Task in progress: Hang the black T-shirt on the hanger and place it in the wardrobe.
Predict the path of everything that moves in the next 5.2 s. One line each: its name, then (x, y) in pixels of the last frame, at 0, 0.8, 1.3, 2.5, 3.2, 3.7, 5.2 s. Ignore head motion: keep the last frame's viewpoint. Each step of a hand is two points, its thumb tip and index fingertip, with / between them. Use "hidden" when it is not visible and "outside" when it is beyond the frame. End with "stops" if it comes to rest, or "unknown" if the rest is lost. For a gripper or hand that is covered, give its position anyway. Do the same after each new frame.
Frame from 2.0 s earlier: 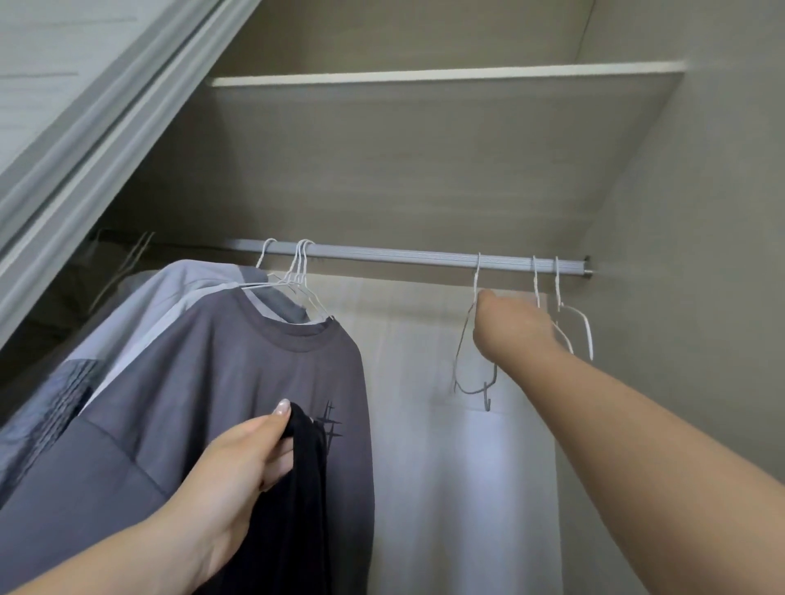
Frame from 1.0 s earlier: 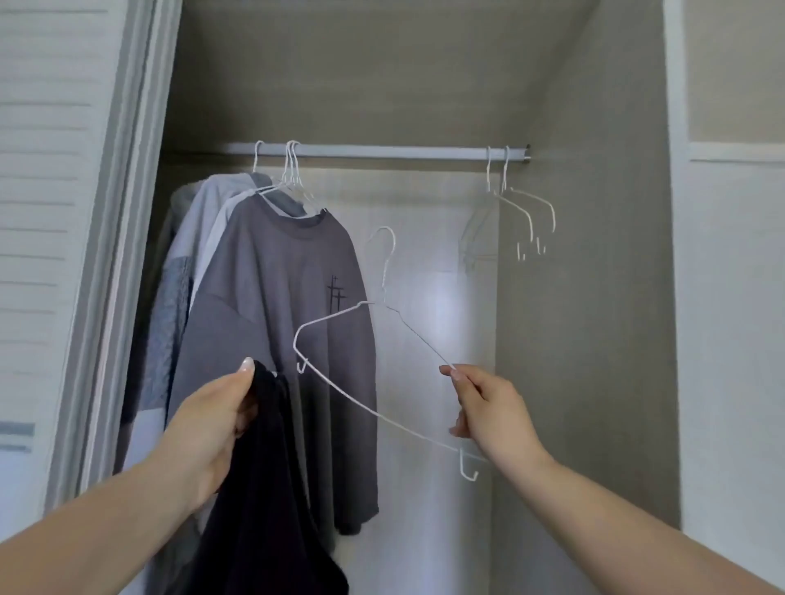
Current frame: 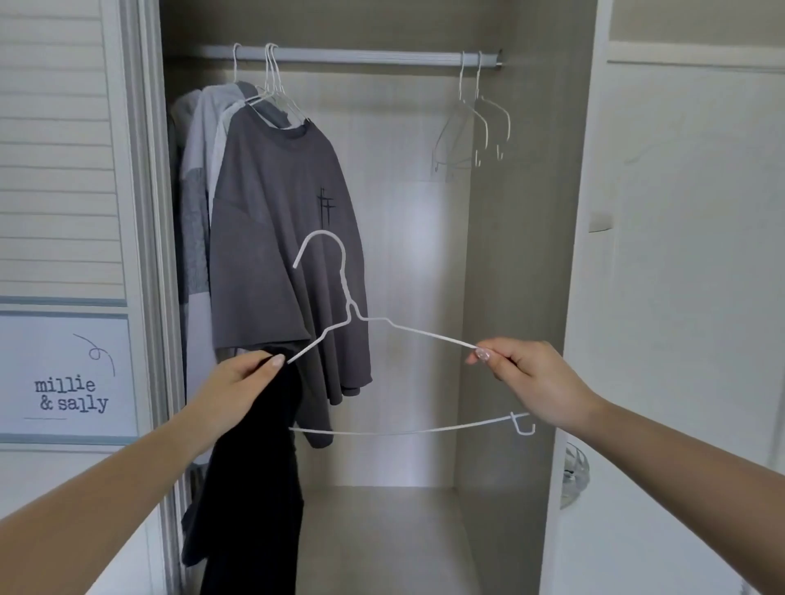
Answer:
black short-sleeve T-shirt: (249, 497) (291, 557) (275, 590) outside (339, 593) (362, 557) (322, 210)
white wire hanger: (368, 368) (364, 402) (338, 410) (306, 447) (334, 400) (312, 369) (309, 88)
left hand: (280, 355)/(289, 372) (312, 343)/(313, 369) (290, 338)/(265, 390) (304, 432)/(283, 451) (253, 416)/(248, 417) (276, 383)/(274, 398) (297, 155)/(313, 134)
right hand: (479, 351)/(466, 364) (373, 561)/(341, 499) outside/(326, 590) (373, 521)/(388, 508) (426, 483)/(428, 480) (388, 456)/(373, 431) (291, 101)/(300, 109)

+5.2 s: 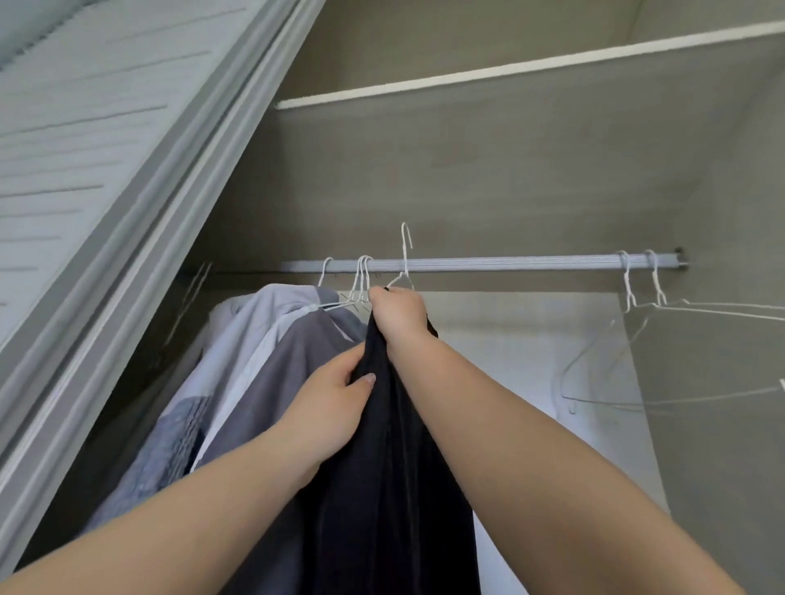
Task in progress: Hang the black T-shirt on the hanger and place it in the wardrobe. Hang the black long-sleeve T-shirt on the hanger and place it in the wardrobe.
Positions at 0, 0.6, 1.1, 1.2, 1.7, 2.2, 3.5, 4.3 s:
black short-sleeve T-shirt: (399, 491) (373, 540) outside outside hidden hidden hidden hidden
white wire hanger: (402, 282) (374, 319) hidden hidden hidden hidden hidden hidden
left hand: (367, 376)/(399, 343) (327, 436)/(328, 395) outside unknown
right hand: (374, 300)/(385, 308) (321, 330)/(333, 319) outside unknown

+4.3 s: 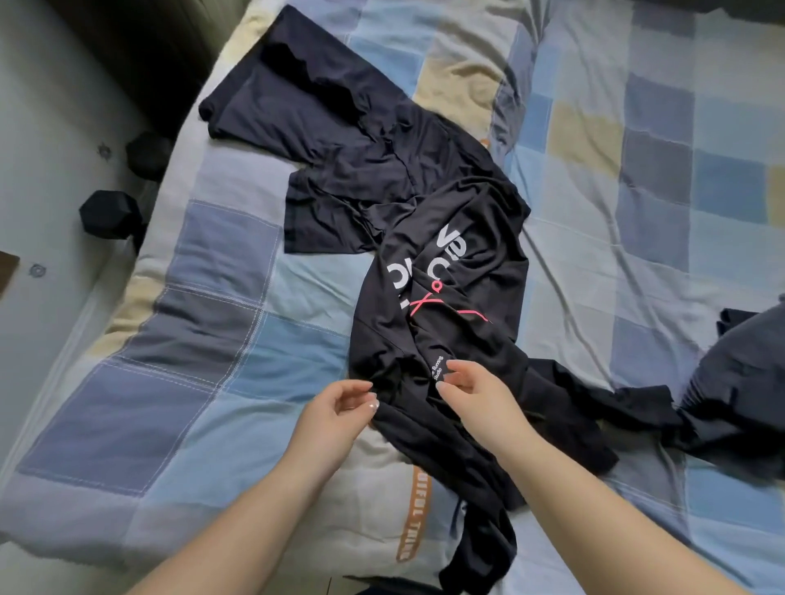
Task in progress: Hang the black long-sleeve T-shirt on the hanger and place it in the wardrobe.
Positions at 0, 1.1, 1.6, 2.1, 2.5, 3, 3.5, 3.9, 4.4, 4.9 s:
black printed long-sleeve T-shirt: (442, 331) (506, 334) outside hidden hidden hidden hidden hidden hidden hidden
left hand: (374, 403)/(373, 386) (473, 355)/(485, 335) unknown
right hand: (436, 383)/(440, 360) (500, 355)/(481, 339) outside unknown

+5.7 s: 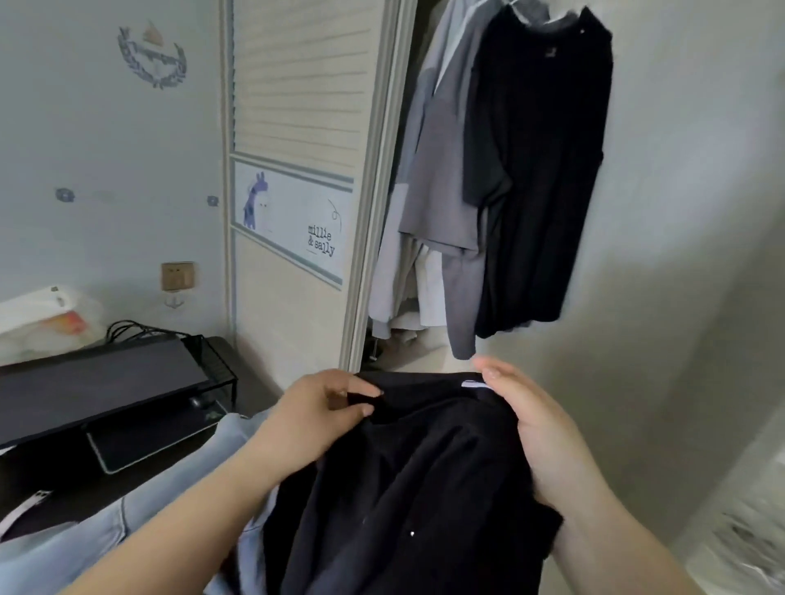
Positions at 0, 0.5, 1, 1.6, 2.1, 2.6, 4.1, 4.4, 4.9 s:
black printed long-sleeve T-shirt: (423, 497) (464, 367) (527, 304) (549, 225) (556, 195) (540, 180) (482, 287) (481, 296) (477, 289)
white wire hanger: hidden outside outside outside outside outside (584, 191) (591, 197) (564, 214)
left hand: (367, 411)/(379, 401) (433, 289)/(442, 266) (509, 233)/(523, 205) (554, 159)/(567, 129) (580, 115)/(596, 80) (551, 130)/(570, 95) (519, 214)/(522, 200) (508, 214)/(517, 207) (523, 207)/(535, 213)
right hand: (477, 368)/(463, 361) (515, 309)/(504, 302) (569, 241)/(561, 241) (622, 131)/(614, 142) outside outside (657, 163)/(625, 173) (686, 163)/(649, 180) (665, 182)/(632, 197)

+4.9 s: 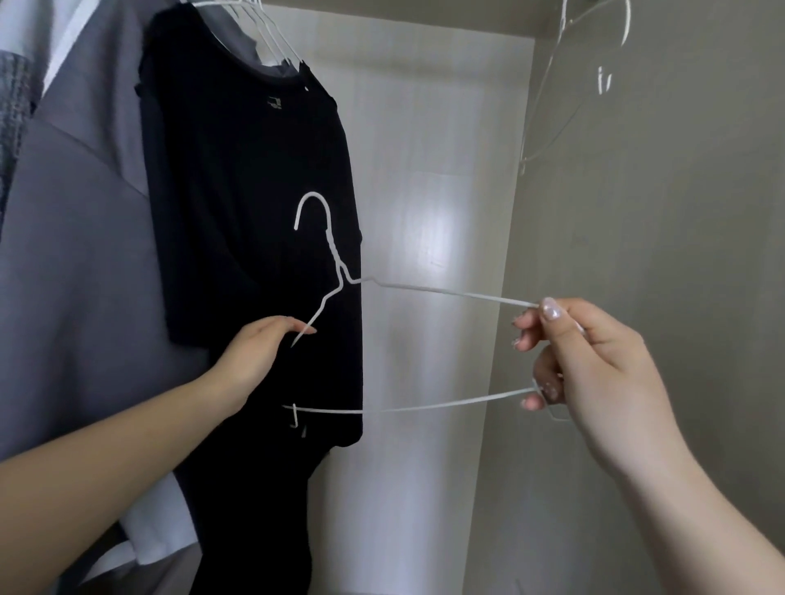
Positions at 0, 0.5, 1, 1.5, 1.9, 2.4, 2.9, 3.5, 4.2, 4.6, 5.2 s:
black printed long-sleeve T-shirt: (251, 503) (268, 541) (273, 591) (295, 570) (328, 564) (382, 553) (394, 556) (418, 506) (399, 271) (369, 223) (300, 199)
white wire hanger: (380, 343) (344, 361) (370, 377) (306, 389) (324, 399) (356, 385) (384, 387) (399, 330) (389, 31) outside outside
left hand: (295, 323)/(319, 330) (304, 292)/(308, 336) (333, 307)/(325, 347) (278, 324)/(267, 351) (308, 360)/(289, 382) (346, 378)/(328, 388) (335, 385)/(297, 381) (369, 329)/(364, 326) (380, 86)/(414, 87) outside (264, 30)/(249, 18)
right hand: (544, 300)/(514, 329) (453, 451)/(449, 401) (264, 518)/(292, 429) (381, 510)/(411, 513) (424, 474)/(432, 467) (434, 437)/(415, 439) (473, 446)/(460, 431) (464, 400)/(451, 387) (383, 93)/(372, 82) (343, 6)/(341, 9) (243, 17)/(239, 16)

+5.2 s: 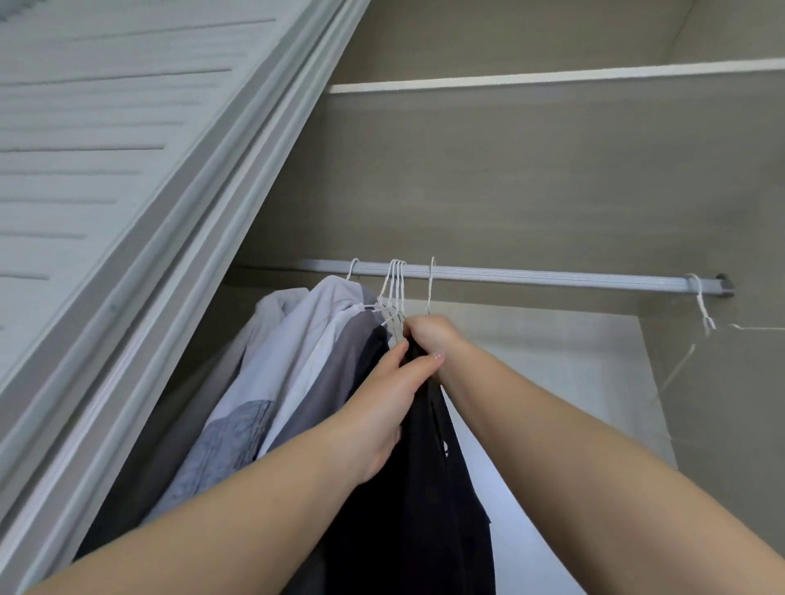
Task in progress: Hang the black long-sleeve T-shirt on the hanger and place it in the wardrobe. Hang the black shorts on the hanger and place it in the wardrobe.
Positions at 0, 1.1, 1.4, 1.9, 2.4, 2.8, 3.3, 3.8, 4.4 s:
black printed long-sleeve T-shirt: (435, 503) outside outside hidden hidden hidden hidden hidden hidden
white wire hanger: (428, 313) (465, 331) (465, 331) hidden hidden hidden hidden hidden hidden
left hand: (448, 355)/(416, 334) (418, 582)/(355, 400) unknown
right hand: (402, 328)/(401, 329) (368, 510)/(368, 466) unknown

